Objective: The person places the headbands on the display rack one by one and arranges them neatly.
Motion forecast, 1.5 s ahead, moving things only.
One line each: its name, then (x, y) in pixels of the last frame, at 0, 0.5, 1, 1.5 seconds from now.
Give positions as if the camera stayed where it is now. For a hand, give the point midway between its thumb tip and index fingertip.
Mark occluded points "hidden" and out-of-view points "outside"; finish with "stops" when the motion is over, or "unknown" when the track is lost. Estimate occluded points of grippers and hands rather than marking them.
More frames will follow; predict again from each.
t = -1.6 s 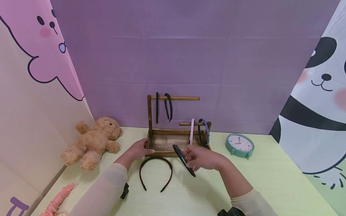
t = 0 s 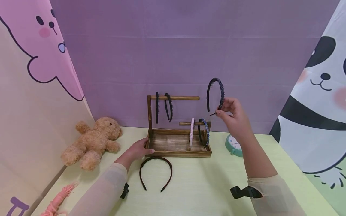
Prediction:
dark navy toothed headband: (216, 95) (211, 95) (198, 97) (184, 103)
right hand: (223, 106) (218, 102) (206, 104) (193, 108)

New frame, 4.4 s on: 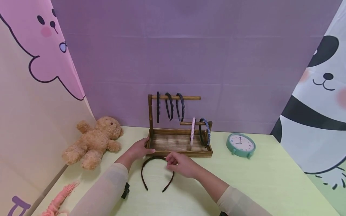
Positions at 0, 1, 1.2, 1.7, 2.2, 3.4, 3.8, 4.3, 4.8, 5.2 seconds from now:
dark red toothed headband: (158, 170) (190, 172) (188, 171) (184, 166) (187, 159) (210, 118) (221, 107) (221, 102) (213, 97) (203, 95)
right hand: (174, 161) (187, 181) (188, 180) (190, 171) (196, 160) (223, 122) (231, 114) (229, 108) (222, 102) (211, 100)

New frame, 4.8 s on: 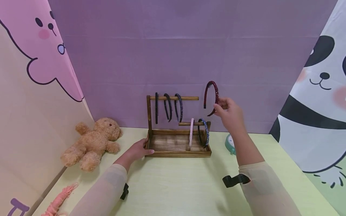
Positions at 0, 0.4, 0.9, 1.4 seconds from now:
dark red toothed headband: (211, 97) (201, 95) (190, 100) hidden
right hand: (220, 102) (209, 101) (199, 104) unknown

